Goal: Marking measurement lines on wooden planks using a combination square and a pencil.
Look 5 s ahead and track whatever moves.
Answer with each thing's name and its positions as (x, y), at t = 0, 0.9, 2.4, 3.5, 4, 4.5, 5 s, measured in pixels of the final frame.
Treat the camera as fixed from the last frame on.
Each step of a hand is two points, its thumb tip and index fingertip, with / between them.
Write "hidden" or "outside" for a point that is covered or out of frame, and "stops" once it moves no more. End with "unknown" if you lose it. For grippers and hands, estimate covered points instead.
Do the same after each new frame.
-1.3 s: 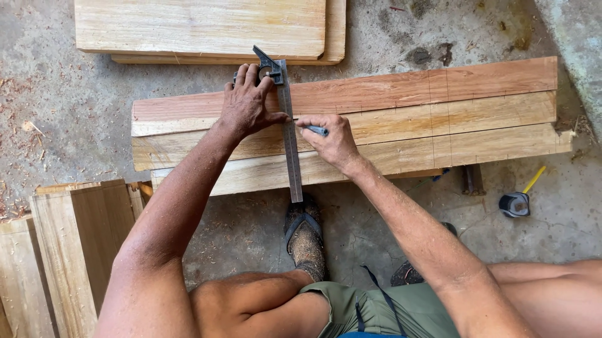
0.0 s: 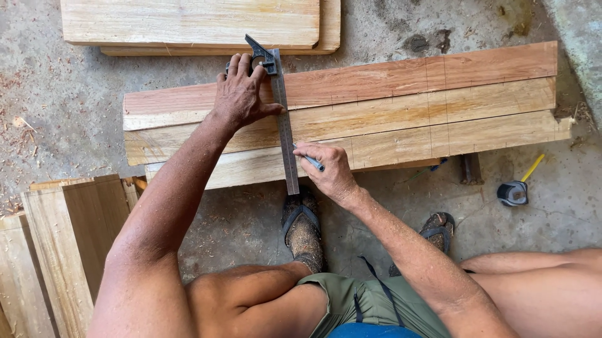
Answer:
metal combination square: (282, 108) (304, 97) (360, 83) (359, 85) (357, 81) (355, 86) (353, 85)
light blue marking pen: (311, 161) (363, 189) (387, 158) (387, 158) (385, 154) (411, 75) (381, 61)
left hand: (283, 115)/(263, 73) (282, 70)/(286, 63) (342, 56)/(344, 48) (342, 59)/(343, 47) (357, 95)/(343, 43) (353, 96)/(338, 43) (351, 97)/(336, 44)
right hand: (302, 159)/(297, 151) (351, 187)/(348, 191) (371, 155)/(368, 157) (371, 154)/(369, 158) (371, 152)/(369, 157) (404, 62)/(390, 73) (369, 57)/(367, 50)

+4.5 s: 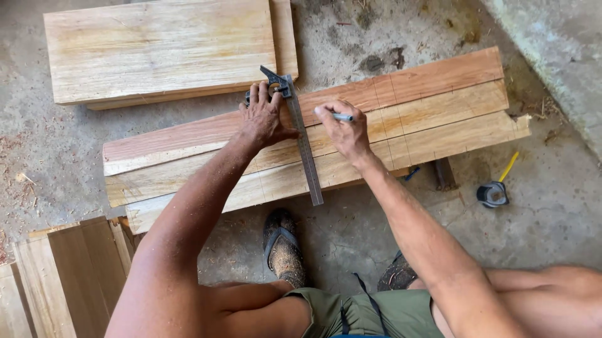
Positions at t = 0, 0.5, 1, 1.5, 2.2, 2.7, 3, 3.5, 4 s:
light blue marking pen: (340, 116) (314, 106) (325, 131) (320, 116) (324, 140) (327, 140) (333, 160) (343, 148) (325, 141)
right hand: (328, 107)/(323, 116) (302, 104)/(299, 97) (311, 130)/(308, 126) (310, 113)/(306, 111) (312, 139)/(310, 129) (314, 141)/(310, 134) (322, 158)/(315, 151) (327, 154)/(324, 147) (315, 140)/(311, 132)

